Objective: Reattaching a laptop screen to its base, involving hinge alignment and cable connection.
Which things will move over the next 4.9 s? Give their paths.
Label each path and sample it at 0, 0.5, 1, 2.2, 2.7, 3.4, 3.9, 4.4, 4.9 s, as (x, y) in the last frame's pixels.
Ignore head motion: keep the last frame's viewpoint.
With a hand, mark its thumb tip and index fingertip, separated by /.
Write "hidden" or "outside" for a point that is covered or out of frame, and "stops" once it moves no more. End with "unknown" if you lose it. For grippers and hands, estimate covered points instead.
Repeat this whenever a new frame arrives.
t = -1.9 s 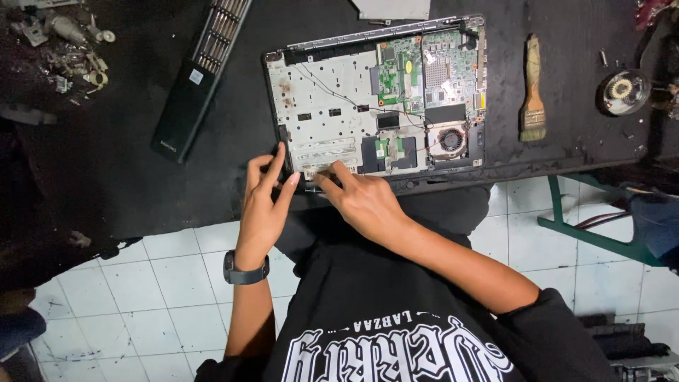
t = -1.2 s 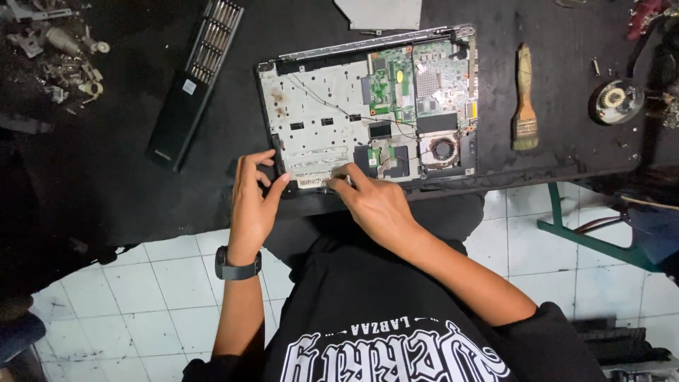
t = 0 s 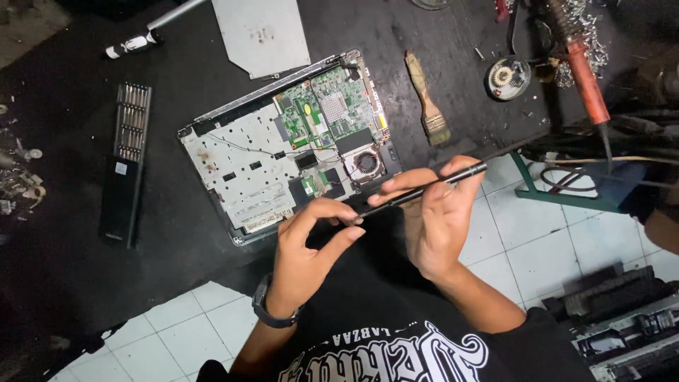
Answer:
black precision screwdriver: (422, 190) (431, 159) (447, 156) (429, 193) (428, 194) (415, 131) (405, 136) (399, 141) (399, 139)
left hand: (360, 226)/(352, 212) (326, 150)/(330, 148) (261, 42)/(258, 37) (337, 184)/(342, 189) (355, 173)/(374, 174) (383, 172)/(374, 138) stops
right hand: (445, 184)/(447, 171) (412, 166)/(458, 127) (428, 158)/(497, 122) (382, 189)/(512, 196) (394, 176)/(464, 166) (402, 134)/(437, 110) (388, 138)/(422, 116) (387, 143)/(408, 117) (389, 141)/(409, 123)

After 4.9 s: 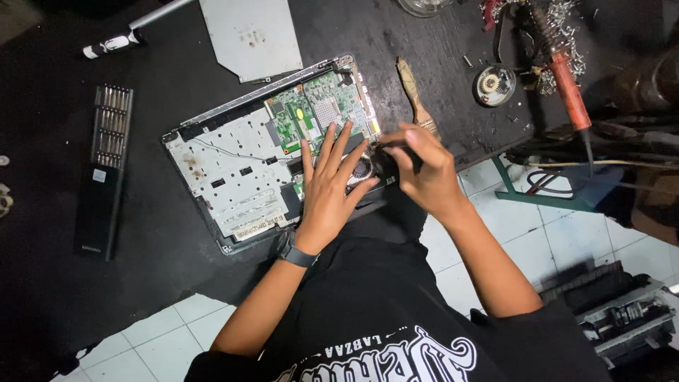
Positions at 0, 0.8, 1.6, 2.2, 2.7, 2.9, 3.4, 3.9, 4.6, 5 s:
black precision screwdriver: (395, 144) (395, 148) (397, 150) (399, 228) (367, 232) (357, 242) (299, 241) (260, 228) (266, 239) (252, 256)
left hand: (378, 180)/(368, 145) (370, 188)/(366, 150) (265, 41)/(262, 45) (286, 184)/(300, 179) (278, 204)/(293, 207) (279, 206)/(293, 209) (240, 224)/(260, 211) (230, 252)/(204, 226) (262, 240)/(229, 207) (263, 240)/(230, 208)
right hand: (383, 146)/(406, 128) (386, 153)/(412, 127) (400, 155)/(416, 147) (349, 215)/(387, 212) (321, 225)/(338, 214) (310, 227)/(324, 224) (284, 232)/(349, 237) (259, 235)/(263, 205) (264, 243)/(252, 230) (262, 254)/(233, 258)

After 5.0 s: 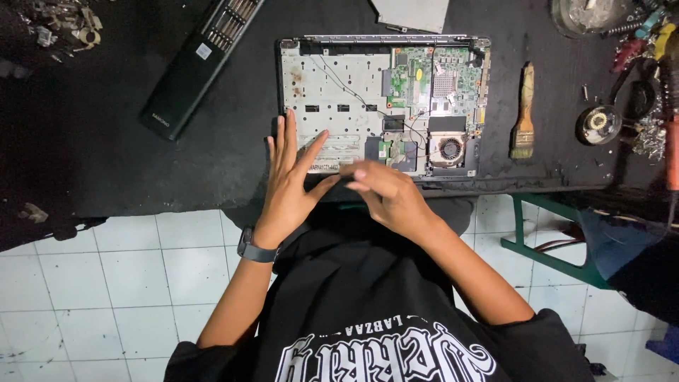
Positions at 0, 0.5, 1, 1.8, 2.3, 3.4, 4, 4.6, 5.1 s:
black precision screwdriver: (350, 178) (360, 184) (366, 184) (367, 184) (360, 184) (357, 178) (360, 185) (399, 166) (498, 143)
left hand: (339, 176)/(329, 130) (339, 176)/(328, 130) (340, 175)/(328, 130) (341, 176)/(333, 131) (340, 175)/(333, 133) (340, 176)/(332, 134) (342, 176)/(332, 133) (342, 176)/(331, 133) (355, 131)/(345, 81)
right hand: (346, 185)/(351, 168) (360, 183)/(347, 188) (358, 187)/(355, 184) (359, 184)/(348, 180) (359, 186)/(347, 187) (346, 182)/(349, 153) (354, 182)/(342, 182) (383, 174)/(414, 136) (486, 138)/(500, 117)

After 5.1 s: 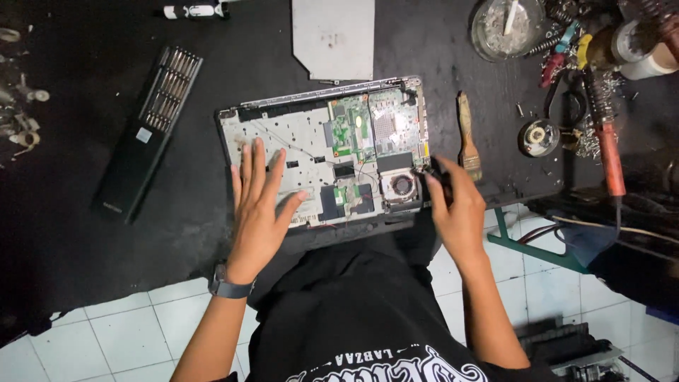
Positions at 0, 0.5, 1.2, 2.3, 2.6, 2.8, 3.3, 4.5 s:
black precision screwdriver: (442, 180) (437, 178) (454, 173) (447, 196) (453, 189) (482, 199) (491, 198) (452, 141)
long silver hinge cover strip: hidden outside outside outside outside outside outside (233, 198)
left hand: (303, 192)/(284, 150) (308, 184)/(286, 139) (286, 179)/(274, 144) (220, 76)/(223, 62) outside outside outside (250, 237)/(213, 207)
right hand: (431, 177)/(440, 155) (422, 175)/(429, 151) (444, 170)/(456, 150) (447, 210)/(454, 210) (453, 209)/(464, 205) (467, 220)/(483, 218) (472, 217)/(488, 215) (439, 161)/(442, 145)

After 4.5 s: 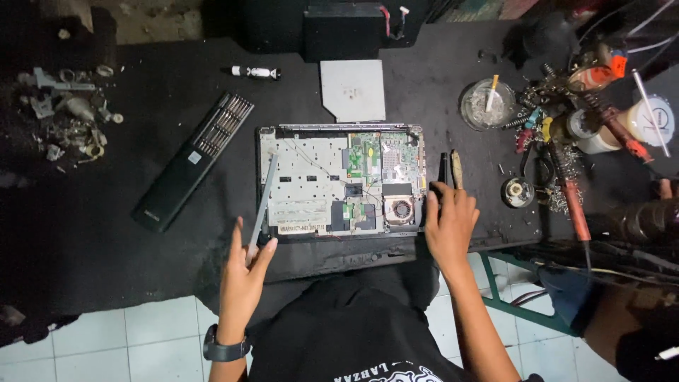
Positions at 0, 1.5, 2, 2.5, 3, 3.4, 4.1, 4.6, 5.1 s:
black precision screwdriver: (443, 175) (432, 183) stops
long silver hinge cover strip: (263, 207) (213, 208) (214, 208) (212, 227) (342, 291) (343, 285) (349, 282) (349, 278) (340, 224)
partly disassembled Acer laptop: (342, 181) (342, 181) (342, 181) (342, 181) (342, 181) (342, 181) (340, 144) (338, 136) (336, 130)
left hand: (271, 244)/(239, 217) (252, 244)/(256, 228) (253, 244)/(257, 230) (256, 261)/(250, 240) (296, 295)/(310, 250) (303, 286)/(308, 245) (310, 283)/(313, 238) (310, 279)/(310, 237) (312, 265)/(311, 244)
right hand: (433, 196)/(435, 184) (363, 236)/(370, 227) (365, 238)/(357, 231) (343, 248)/(338, 255) (344, 249)/(343, 257) (345, 249)/(343, 256) (359, 93)/(378, 79) unknown

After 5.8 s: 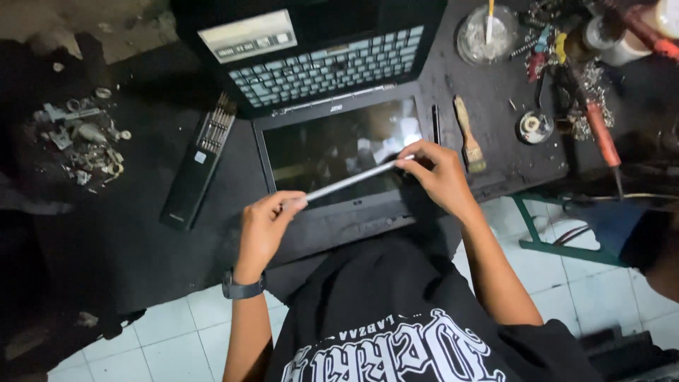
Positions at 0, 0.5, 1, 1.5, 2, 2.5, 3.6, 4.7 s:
long silver hinge cover strip: (350, 181) (332, 106) (325, 100) (324, 96) (332, 96) (331, 96) stops
left hand: (303, 202)/(305, 192) (278, 122)/(272, 115) (287, 130)/(272, 116) stops
right hand: (396, 161)/(396, 154) (385, 91)/(387, 86) (387, 88)/(383, 87) (388, 88)/(389, 88) (390, 89)/(404, 88) (391, 84)/(401, 89) (391, 88)/(400, 91) (394, 109)/(374, 88)

